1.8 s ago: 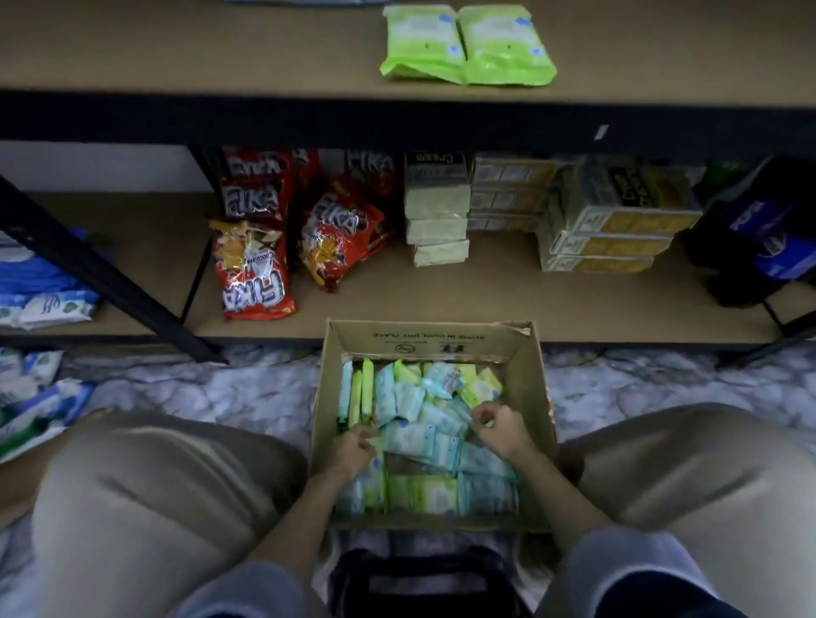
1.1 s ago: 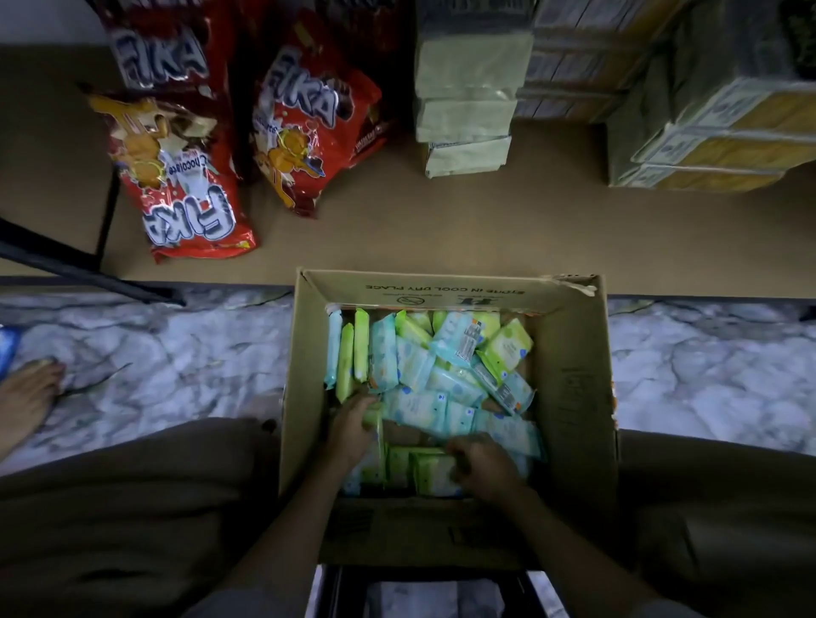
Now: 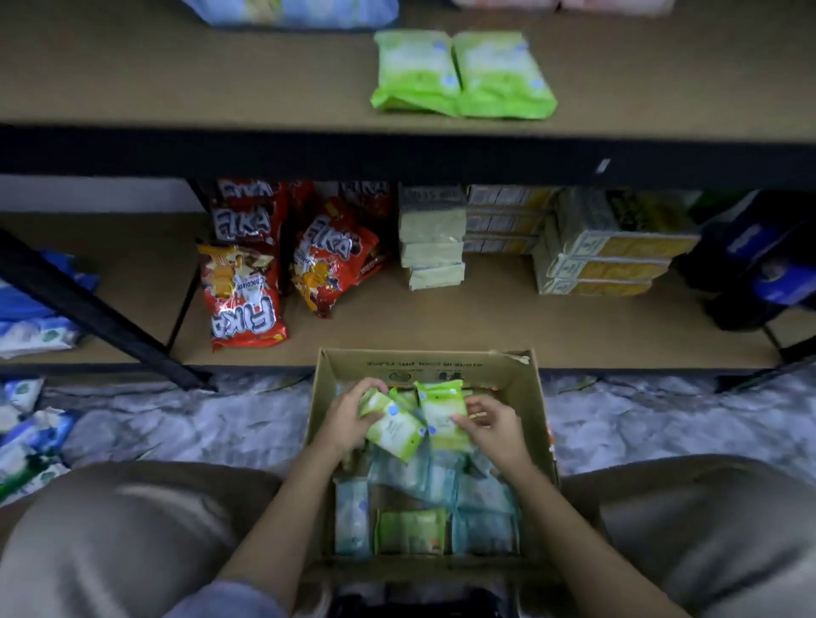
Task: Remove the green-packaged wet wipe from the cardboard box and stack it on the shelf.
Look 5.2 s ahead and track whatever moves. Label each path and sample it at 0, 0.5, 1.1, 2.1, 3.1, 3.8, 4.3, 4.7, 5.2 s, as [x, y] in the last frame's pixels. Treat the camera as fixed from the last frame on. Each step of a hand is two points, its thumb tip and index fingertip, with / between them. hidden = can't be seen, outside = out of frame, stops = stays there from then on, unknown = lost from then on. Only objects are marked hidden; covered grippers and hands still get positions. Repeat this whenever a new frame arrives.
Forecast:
green wet wipe pack: [393, 426] [431, 278] [413, 18] [423, 91] [421, 74] [417, 84] [420, 99] [417, 100] [416, 76]
green wet wipe pack: [444, 414] [566, 289] outside [549, 47] [505, 40] [496, 56] [492, 69] [488, 70] [500, 45]
left hand: [380, 416]/[387, 386] [413, 250]/[425, 204] outside [432, 45]/[402, 4] outside/[417, 1] outside [422, 23]/outside [430, 36]/[402, 12] [448, 49]/outside
right hand: [453, 420]/[461, 409] [577, 279]/[614, 213] outside [618, 87]/[566, 22] [510, 34]/outside outside [498, 30]/outside [479, 42]/[490, 5] [486, 46]/outside

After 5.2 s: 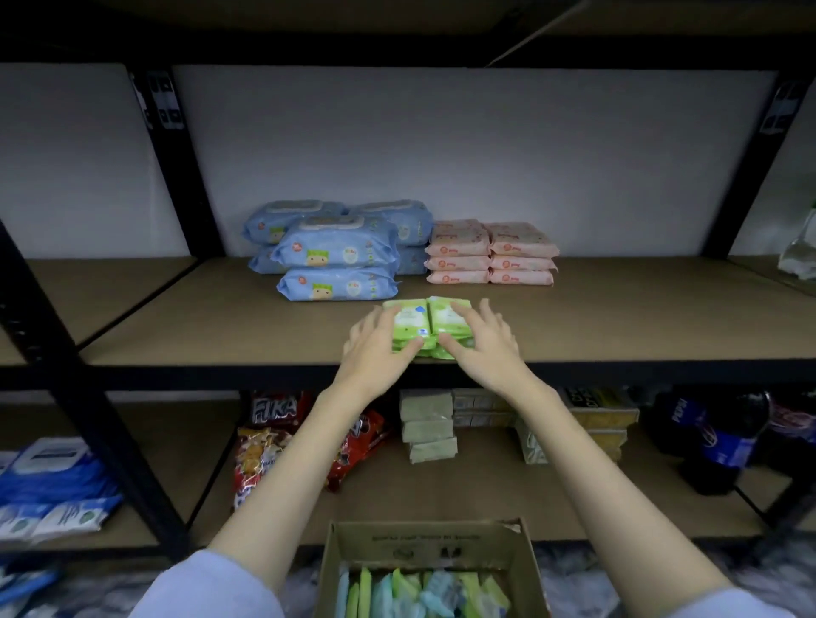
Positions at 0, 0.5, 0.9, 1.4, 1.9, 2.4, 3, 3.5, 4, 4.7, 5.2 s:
green wet wipe pack: [408, 322] [406, 339] stops
green wet wipe pack: [450, 319] [455, 334] stops
green wet wipe pack: [403, 585] [403, 585] [403, 585] [409, 562] [407, 568] [406, 573] [407, 500] [406, 342] [407, 312] [398, 280] [403, 306]
green wet wipe pack: [495, 594] [495, 594] [495, 594] [482, 602] [481, 605] [481, 594] [494, 494] [496, 334] [458, 306] stops
left hand: [421, 333]/[400, 300] [407, 597]/[409, 580] outside [413, 581]/[409, 569] [417, 600]/[406, 591] [403, 604]/[402, 570] [410, 507]/[403, 475] [396, 347]/[395, 306] [401, 304]/[401, 294] [396, 278]/[394, 251] [412, 302]/[397, 273]
right hand: [439, 331]/[449, 299] [474, 561]/[470, 546] outside outside/[496, 612] outside/[492, 601] outside/[485, 580] [500, 527]/[494, 468] [502, 360]/[506, 301] [465, 313]/[466, 287] stops

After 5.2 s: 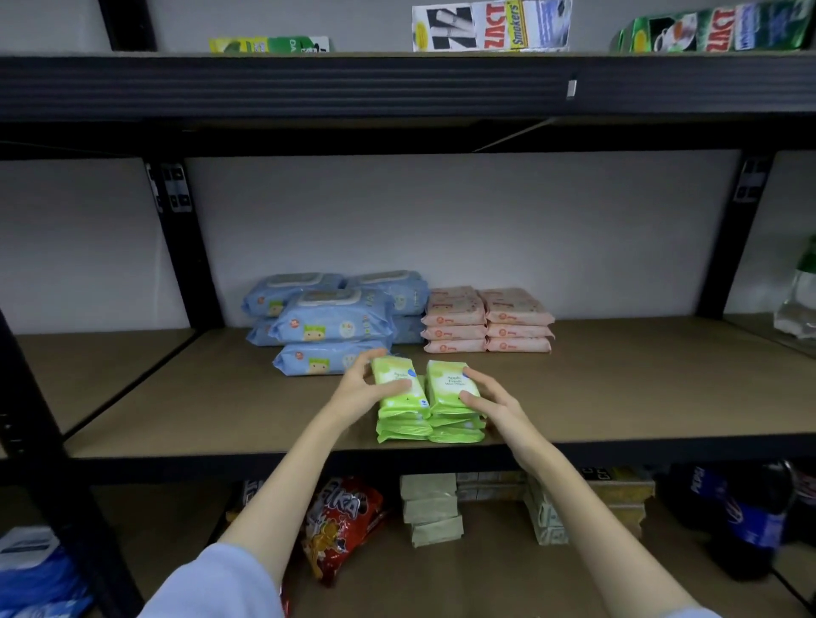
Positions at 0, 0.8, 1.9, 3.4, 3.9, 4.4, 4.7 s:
green wet wipe pack: [399, 385] [404, 388] [402, 405] stops
green wet wipe pack: outside outside outside outside outside outside [440, 617]
left hand: [408, 382]/[393, 350] [410, 382]/[389, 359] [395, 443]/[384, 404] outside outside outside outside/[436, 613]
right hand: [459, 394]/[457, 368] [449, 383]/[459, 358] [472, 440]/[481, 404] outside outside outside [500, 615]/[506, 568]

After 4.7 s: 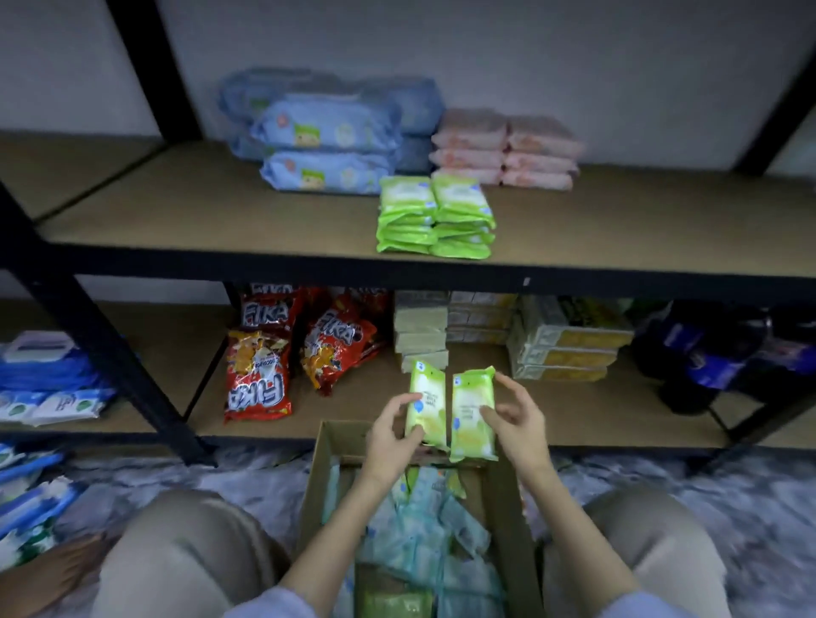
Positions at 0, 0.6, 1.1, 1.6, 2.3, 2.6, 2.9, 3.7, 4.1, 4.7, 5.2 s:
green wet wipe pack: [427, 405] [502, 163] [427, 150] [416, 167] [396, 115] [404, 130] [411, 167] [412, 179] stops
green wet wipe pack: [473, 414] [628, 209] [506, 156] [476, 173] [530, 103] [510, 145] [493, 176] [468, 182] stops
left hand: [416, 431]/[425, 402] [462, 219]/[478, 171] [406, 165]/[413, 145] [422, 163]/[393, 158] [355, 112]/[346, 68] [376, 104]/[380, 91] [410, 160]/[405, 143] [421, 167]/[392, 145] [427, 169]/[395, 148] [435, 170]/[404, 146] [430, 171]/[409, 147]
right hand: [481, 408]/[492, 375] [616, 213]/[643, 161] [519, 158]/[516, 133] [484, 158]/[502, 163] [553, 126]/[575, 90] [531, 132]/[528, 116] [471, 165]/[468, 151] [460, 178]/[472, 154] [444, 170]/[466, 149] [444, 171]/[459, 150] [451, 174]/[463, 152]

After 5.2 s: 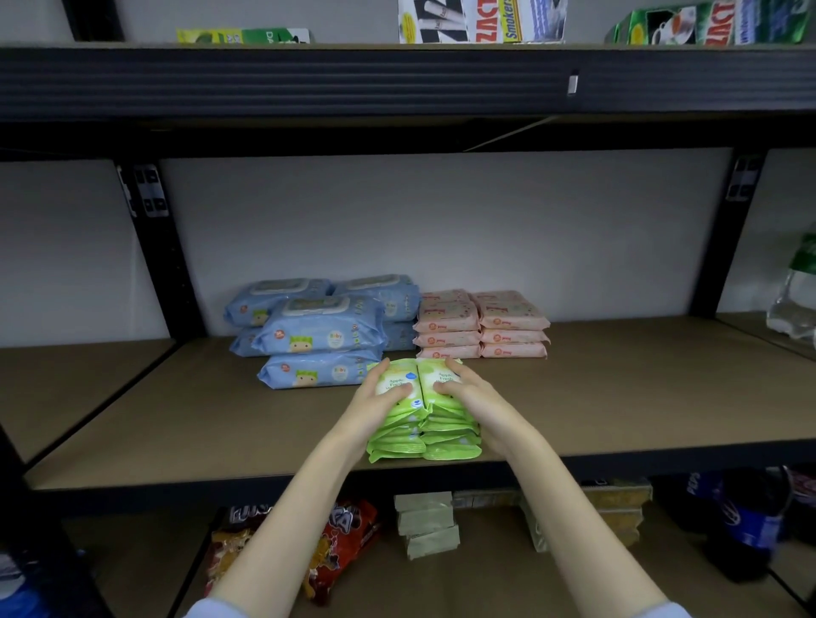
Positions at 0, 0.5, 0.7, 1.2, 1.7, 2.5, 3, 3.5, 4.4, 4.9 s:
green wet wipe pack: [398, 387] [398, 387] [399, 389] [394, 411] stops
green wet wipe pack: [442, 386] [443, 387] [443, 390] [450, 407] stops
left hand: [412, 382]/[391, 355] [416, 382]/[398, 359] [415, 379]/[394, 357] [413, 586]/[418, 557] outside outside outside outside outside outside
right hand: [431, 383]/[440, 355] [429, 384]/[440, 358] [436, 378]/[449, 361] [476, 572]/[469, 561] outside outside outside outside outside outside

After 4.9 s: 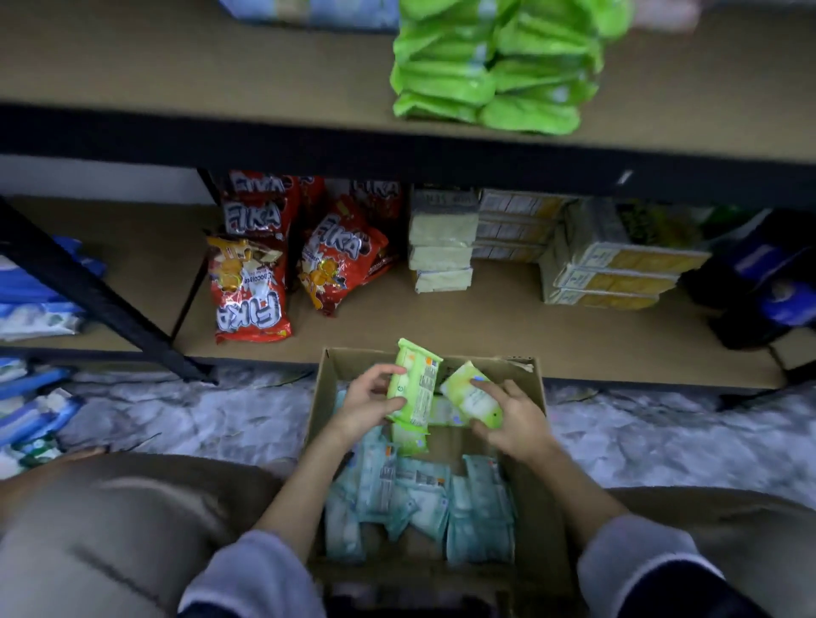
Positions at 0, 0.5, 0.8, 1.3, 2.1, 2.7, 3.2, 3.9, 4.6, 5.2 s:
green wet wipe pack: [413, 384] [527, 250] hidden outside outside outside outside outside outside outside
green wet wipe pack: [473, 395] [618, 269] [762, 31] outside outside outside outside outside outside outside
left hand: [403, 402]/[408, 375] [457, 280]/[465, 220] outside outside outside outside outside outside outside outside
right hand: [472, 421]/[472, 383] [600, 310]/[620, 242] [694, 100]/outside outside outside outside outside outside outside outside

